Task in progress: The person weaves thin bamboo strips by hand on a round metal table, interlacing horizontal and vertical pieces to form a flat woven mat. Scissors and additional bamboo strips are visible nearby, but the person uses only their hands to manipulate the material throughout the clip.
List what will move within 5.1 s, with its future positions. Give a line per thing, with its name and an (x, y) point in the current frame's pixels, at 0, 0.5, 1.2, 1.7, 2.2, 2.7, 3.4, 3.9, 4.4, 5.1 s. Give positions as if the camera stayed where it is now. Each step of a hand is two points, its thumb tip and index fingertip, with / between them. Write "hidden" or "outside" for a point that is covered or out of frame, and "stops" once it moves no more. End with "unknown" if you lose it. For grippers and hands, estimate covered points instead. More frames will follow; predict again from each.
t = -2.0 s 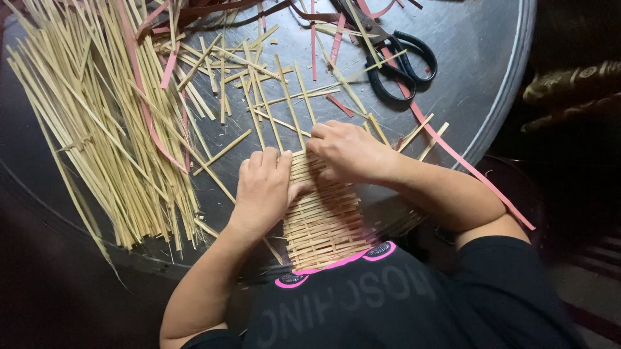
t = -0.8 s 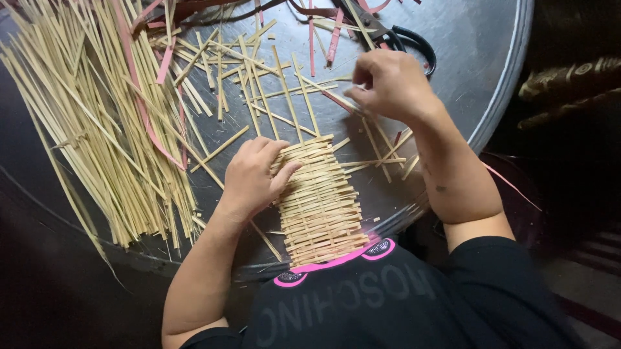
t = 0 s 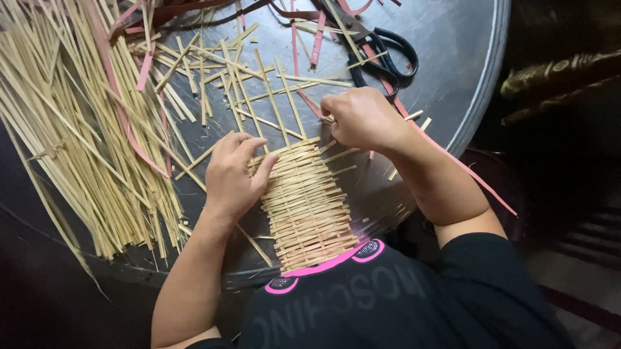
short bamboo strip: (314, 108) (329, 99) (276, 137) (261, 123) (289, 137) (323, 73) (313, 81) (313, 80) (288, 82) (266, 90)
short bamboo strip: hidden (332, 102) (297, 127) (320, 92) (311, 73) stops
left hand: (277, 154)/(265, 143) (277, 153)/(269, 142) (285, 163)/(287, 160) (269, 154)/(272, 135) (281, 163)/(286, 145) (242, 138)/(215, 112) (240, 135)/(220, 113) (253, 148)/(249, 149) (261, 156)/(254, 152) (263, 156)/(255, 148)
right hand: (335, 126)/(331, 117) (328, 81)/(321, 79) (304, 103)/(304, 92) (322, 72)/(321, 52) (292, 120)/(289, 114) (346, 58)/(343, 65) (338, 66)/(339, 68) (336, 77)/(338, 76) (324, 86)/(322, 86) (299, 108)/(296, 105)

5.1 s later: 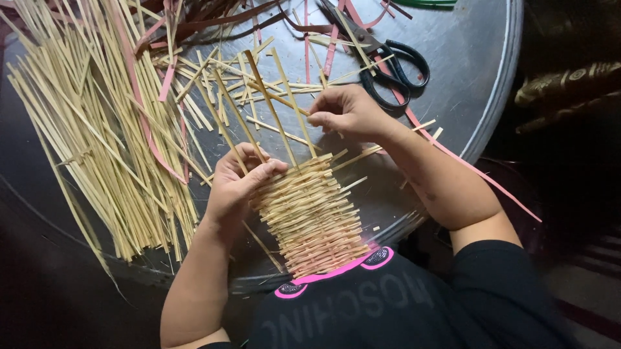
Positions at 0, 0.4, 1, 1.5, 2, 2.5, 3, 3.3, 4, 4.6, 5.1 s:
short bamboo strip: (279, 100) (280, 106) (275, 116) (289, 74) (278, 103) (283, 103) (278, 135) (277, 144) (274, 151) (279, 155) (277, 161)
left hand: (276, 164)/(268, 156) (277, 161)/(269, 154) (277, 160)/(271, 152) (280, 160)/(273, 152) (279, 160)/(273, 150) (278, 159)/(273, 153) (281, 162)/(274, 156) (239, 150)/(270, 147) (221, 149)/(272, 152) (245, 164)/(272, 151) (240, 156)/(273, 157)
right hand: (311, 118)/(308, 115) (308, 125)/(305, 123) (310, 126)/(305, 123) (315, 109)/(312, 108) (315, 120)/(309, 119) (318, 119)/(312, 115) (320, 135)/(311, 133) (317, 140)/(308, 140) (315, 137)/(305, 139) (320, 140)/(313, 137) (317, 148)/(311, 143)

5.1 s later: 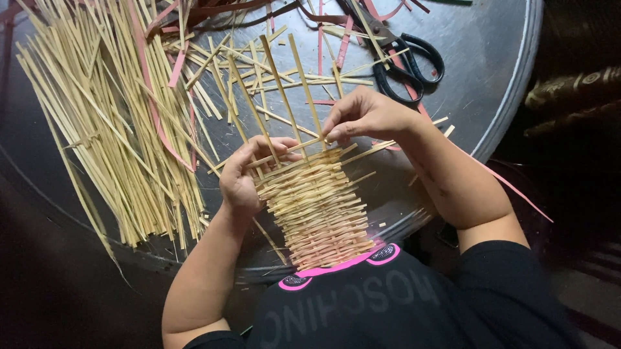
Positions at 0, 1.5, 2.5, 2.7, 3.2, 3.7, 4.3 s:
woven bamboo mat: (315, 208) (317, 191) (325, 194) (325, 196) (326, 193) (321, 195) (321, 195)
short bamboo strip: (286, 152) (295, 130) hidden hidden hidden hidden hidden
long bamboo strip: (215, 172) (215, 172) (215, 172) (215, 172) (215, 172) (215, 172) (230, 202)
left hand: (249, 146)/(282, 148) (270, 135)/(241, 108) (313, 164)/(293, 128) (313, 165)/(295, 129) (316, 164)/(298, 130) (200, 135)/(186, 149) (195, 132)/(197, 140)
right hand: (327, 140)/(321, 135) (319, 113)/(315, 101) (315, 178)/(313, 127) (314, 176)/(315, 133) (318, 173)/(318, 135) (327, 132)/(327, 98) (355, 83)/(359, 75)

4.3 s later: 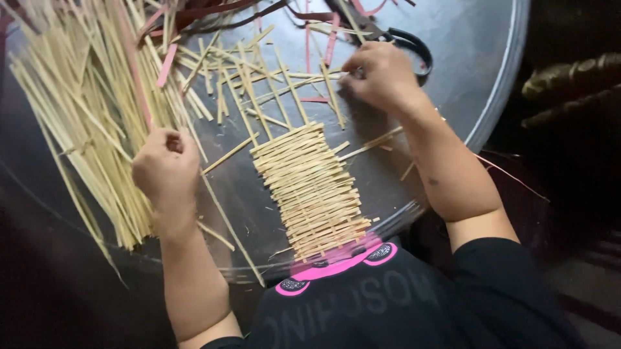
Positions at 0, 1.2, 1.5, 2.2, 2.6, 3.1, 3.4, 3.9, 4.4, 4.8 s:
short bamboo strip: (333, 97) (311, 86) (308, 82) (320, 80) (314, 67) (297, 82) (289, 95) (273, 100) (262, 108) (259, 116)
long bamboo strip: (215, 201) (231, 249) stops
left hand: (181, 132)/(184, 140) (260, 138)/(238, 136) (259, 138)/(242, 140) (253, 138)/(246, 152) (251, 138)/(244, 131) (251, 136)/(239, 127) (255, 137)/(251, 133) (252, 132)/(237, 110) (267, 149)/(265, 125) (266, 150)/(255, 108)
right hand: (341, 78)/(345, 71) (332, 106)/(333, 106) (337, 95)/(327, 83) (338, 92)/(332, 78) (339, 81)/(334, 74) (329, 90)/(329, 91) (322, 101)/(319, 103) (317, 109)/(312, 108) (311, 109)/(303, 109) (309, 114)/(302, 112)

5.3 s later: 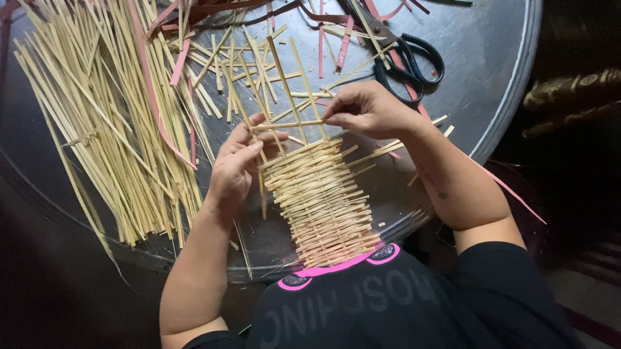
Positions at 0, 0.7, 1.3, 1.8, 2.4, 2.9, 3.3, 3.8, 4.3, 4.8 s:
short bamboo strip: (289, 125) (291, 126) (290, 127) (295, 129) (294, 132) (299, 139) (300, 143) (295, 141) hidden hidden
left hand: (258, 143)/(263, 113) (267, 142)/(255, 118) (266, 145)/(253, 114) (261, 137)/(266, 132) (263, 139)/(269, 138) (278, 147)/(279, 148) (283, 151)/(282, 152) (276, 144)/(245, 107) (306, 158)/(297, 137) (305, 160)/(299, 142)
right hand: (327, 119)/(322, 118) (330, 120)/(324, 117) (326, 118)/(320, 116) (321, 111)/(320, 103) (317, 108)/(318, 120) (314, 129)/(321, 132) (315, 140)/(323, 140) (319, 123)/(316, 97) (318, 176)/(315, 132) (318, 172)/(320, 141)

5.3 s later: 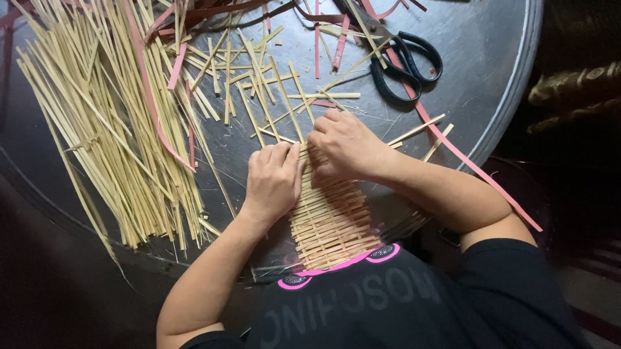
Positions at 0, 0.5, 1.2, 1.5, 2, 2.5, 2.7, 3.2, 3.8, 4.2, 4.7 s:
woven bamboo mat: (327, 205) (324, 202) (319, 203) (319, 203) (319, 203) (319, 203) (319, 203) (319, 203) (320, 201) (322, 201) (315, 201)
short bamboo strip: hidden hidden (217, 102) (215, 103) (207, 97) (261, 97) (238, 89) (215, 100) stops
thin bamboo sliver: (364, 60) (364, 60) (364, 60) (364, 60) (350, 73) (345, 78) (360, 71) (350, 58) (331, 62) (332, 62) (355, 52)
left hand: (305, 162)/(299, 143) (272, 147)/(273, 139) (241, 132)/(232, 122) (235, 127)/(221, 125) (201, 129)/(208, 128) (236, 136)/(241, 123) (218, 129)/(222, 120) (193, 127)/(193, 119) (270, 139)/(254, 142) (269, 140)/(260, 142) (258, 150)/(248, 147)
right hand: (320, 171)/(322, 145) (309, 168)/(313, 139) (337, 89)/(346, 66) (338, 89)/(346, 66) (372, 50)/(378, 39) (368, 46)/(370, 38) (371, 47)/(371, 42) (362, 78)/(366, 72) (349, 74)/(354, 72) (356, 73)/(345, 63) (391, 44)/(377, 28)

